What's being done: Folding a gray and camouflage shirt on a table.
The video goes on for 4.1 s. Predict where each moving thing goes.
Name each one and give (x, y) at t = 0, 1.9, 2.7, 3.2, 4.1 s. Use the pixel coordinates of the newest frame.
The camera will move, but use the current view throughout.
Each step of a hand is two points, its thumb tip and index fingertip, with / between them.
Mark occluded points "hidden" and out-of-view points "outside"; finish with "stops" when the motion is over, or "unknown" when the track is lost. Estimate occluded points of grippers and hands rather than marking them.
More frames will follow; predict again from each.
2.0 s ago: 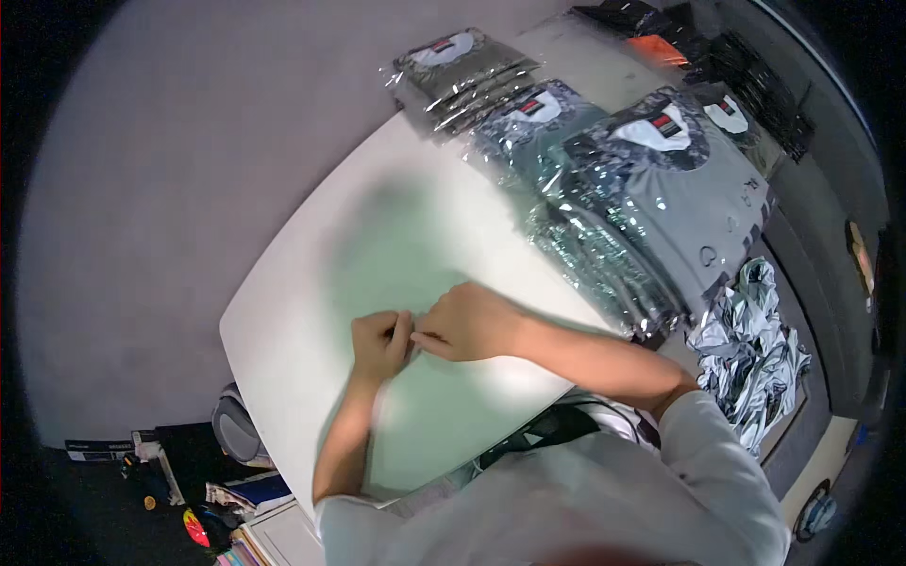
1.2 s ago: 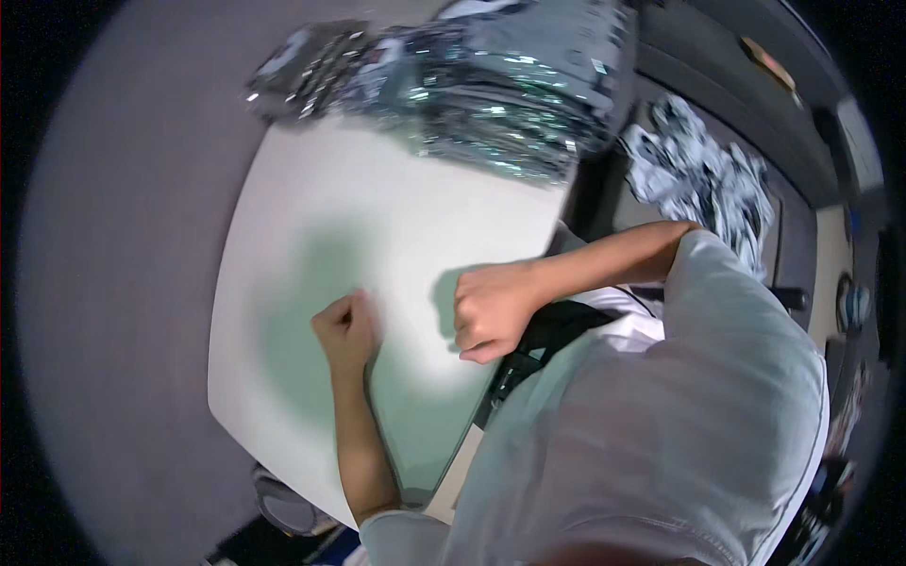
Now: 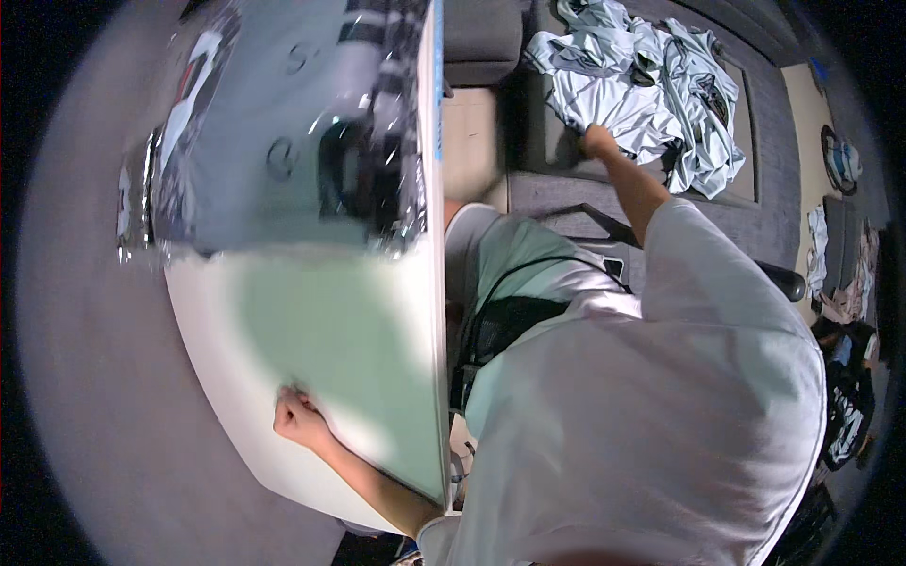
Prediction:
gray and camouflage shirt: (612, 106) (259, 501) (288, 486) (296, 465) (302, 414)
left hand: (282, 387)/(305, 405) (218, 541)/(207, 484) (220, 550)/(207, 543) (240, 539)/(222, 536) (258, 447)/(245, 442)

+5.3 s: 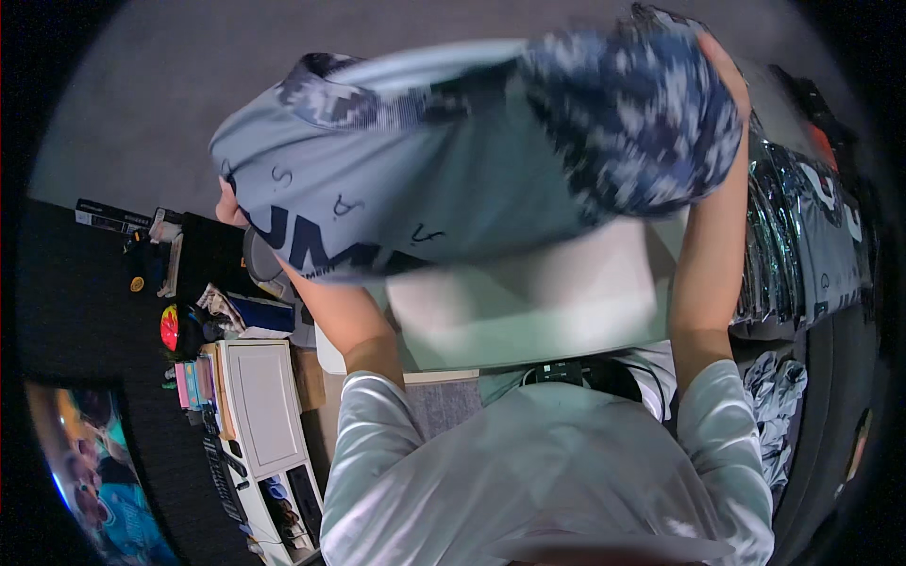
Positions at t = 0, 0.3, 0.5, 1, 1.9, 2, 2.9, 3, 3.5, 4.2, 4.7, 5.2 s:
gray and camouflage shirt: (474, 156) (487, 169) (479, 159) (458, 175) (522, 146) (532, 148) (505, 164) (539, 226) (545, 252) (493, 203) (474, 199) (512, 251)
left hand: (248, 152)/(261, 115) (307, 96)/(305, 121) (222, 116)/(273, 101) (251, 109)/(276, 78) (317, 143)/(314, 122) (323, 148)/(320, 141) (256, 126)/(249, 134) (261, 129)/(259, 138) (469, 203)/(475, 172) (473, 267)/(478, 247) (256, 307)/(258, 296) (387, 223)/(388, 226)
right hand: (683, 51)/(649, 36) (631, 8)/(627, 32) outside/(612, 20) (532, 122)/(534, 121) (708, 13)/(695, 25) (708, 17)/(702, 30) (762, 265)/(725, 200) (803, 327)/(757, 281) (696, 164)/(655, 116) (571, 133)/(577, 113) outside/(651, 9) (590, 85)/(594, 71)

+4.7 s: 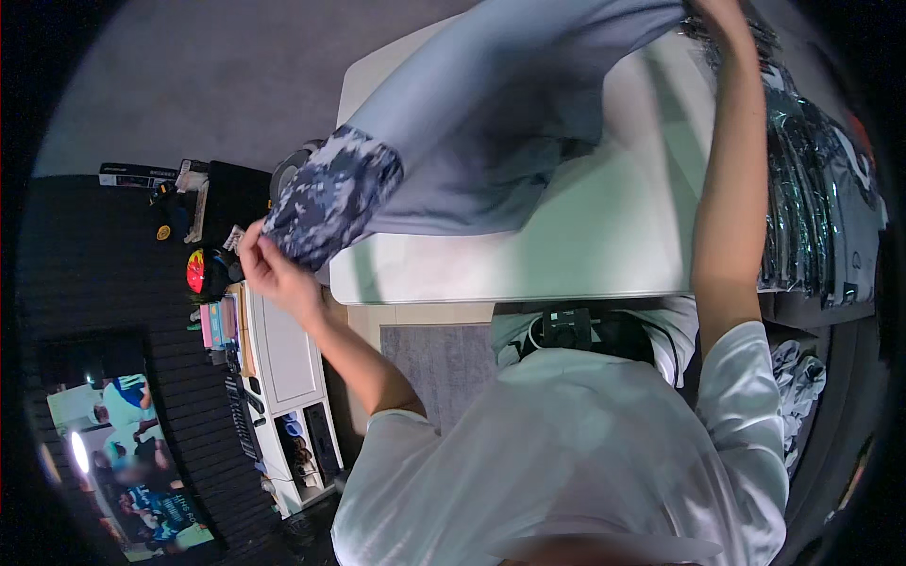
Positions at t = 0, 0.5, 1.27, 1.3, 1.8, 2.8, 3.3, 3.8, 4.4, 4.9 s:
gray and camouflage shirt: (481, 127) (526, 184) (515, 145) (504, 137) (505, 145) (493, 111) (485, 93) (446, 103) (475, 102) (447, 96)
left hand: (265, 234)/(268, 224) (396, 153)/(400, 156) (301, 72)/(302, 64) (285, 66)/(282, 52) (414, 95)/(393, 85) (411, 74)/(416, 64) (499, 137)/(498, 140) (442, 116)/(446, 142) (445, 115)/(460, 131) (467, 126)/(465, 147)
right hand: outside (612, 25)/(618, 14) outside outside (613, 31)/(623, 19) (679, 93)/(680, 102) (638, 115)/(651, 51) (682, 58)/(685, 18) (630, 169)/(642, 164) (626, 44)/(623, 30)

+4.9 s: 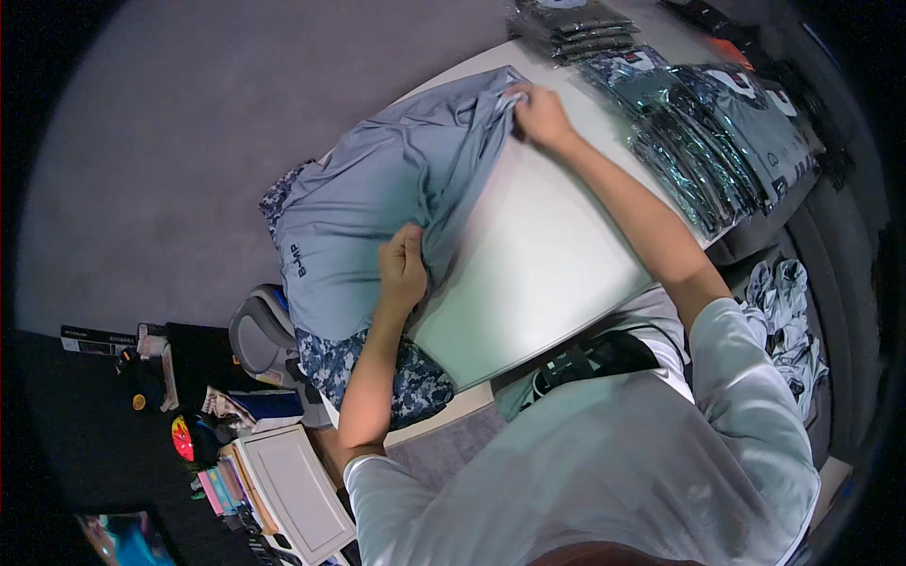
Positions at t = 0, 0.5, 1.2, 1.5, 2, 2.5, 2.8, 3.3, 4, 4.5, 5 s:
gray and camouflage shirt: (382, 205) (419, 211) (414, 214) (443, 221) (427, 242) (450, 259) (456, 252) (431, 292) (468, 257) (474, 259) (467, 274)
left hand: (410, 227)/(414, 248) (495, 292)/(481, 278) (534, 161)/(516, 158) (653, 319)/(651, 304) (675, 323)/(676, 316) (543, 326)/(543, 310) (367, 414)/(341, 430) (364, 495)/(369, 488) (329, 340)/(302, 336) (321, 395)/(301, 396) (404, 429)/(390, 434)
right hand: (515, 99)/(508, 87) (562, 108)/(571, 105) (483, 102)/(505, 97) (477, 75)/(484, 81) (498, 54)/(489, 36) (500, 47)/(515, 36) (493, 47)/(504, 34) (481, 180)/(468, 147) (625, 212)/(639, 168) (632, 251)/(631, 195) (677, 268)/(651, 235)

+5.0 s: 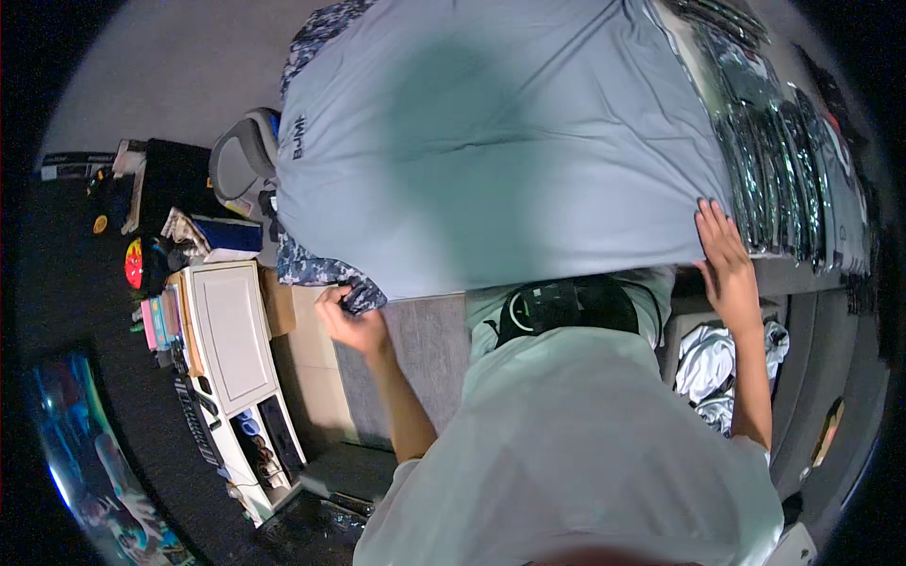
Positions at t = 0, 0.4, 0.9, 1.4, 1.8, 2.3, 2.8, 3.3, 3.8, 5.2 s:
gray and camouflage shirt: (495, 149) (491, 177) (497, 136) (492, 98) (488, 101) (496, 107) (521, 100) (513, 100) (498, 104) (513, 106)
left hand: (358, 293)/(342, 295) (271, 360)/(266, 364) (194, 172)/(196, 154) (270, 177)/(262, 193) (235, 166)/(243, 161) (273, 163)/(266, 154) (602, 186)/(602, 173) (598, 187)/(591, 177) (589, 169)/(583, 114) (577, 85)/(566, 60)
right hand: (705, 260)/(699, 213) (737, 269)/(738, 240) (716, 73)/(719, 54) (692, 125)/(700, 91) (719, 138)/(712, 116) (715, 169)/(703, 138) (728, 162)/(719, 129) (682, 115)/(686, 100) (603, 141)/(597, 127) (659, 63)/(675, 68)

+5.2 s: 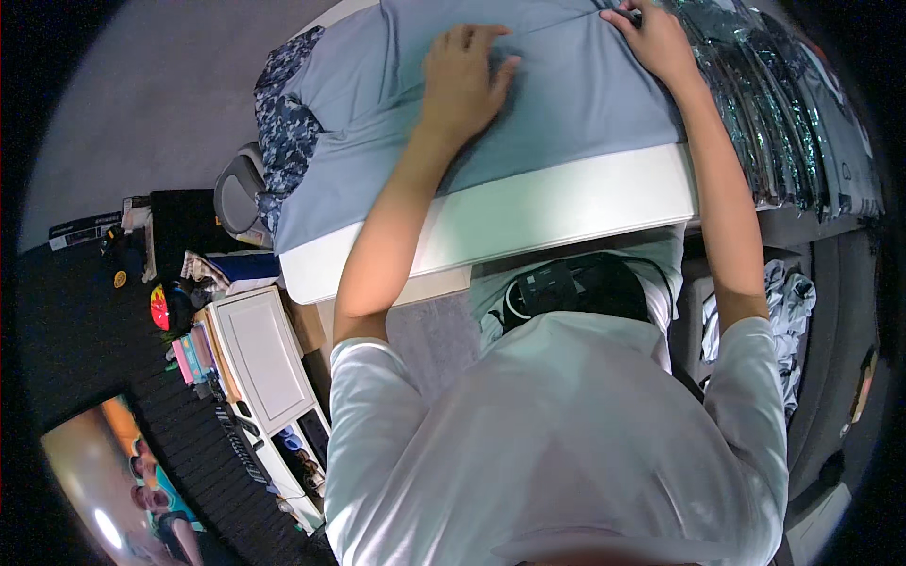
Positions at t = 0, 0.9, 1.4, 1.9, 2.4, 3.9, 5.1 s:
gray and camouflage shirt: (467, 99) (442, 103) (464, 98) (423, 105) (430, 112) (476, 86) (427, 99)
left hand: (522, 62)/(505, 39) (685, 161)/(688, 156) (268, 180)/(256, 181) (244, 185)/(242, 189) (238, 178)/(239, 188) (537, 179)/(534, 169) (353, 100)/(348, 85)
right hand: (610, 18)/(629, 19) (646, 17)/(647, 13) (612, 7)/(636, 13) (622, 8)/(639, 4) (623, 2)/(641, 1) (649, 143)/(650, 100) (587, 104)/(605, 54)

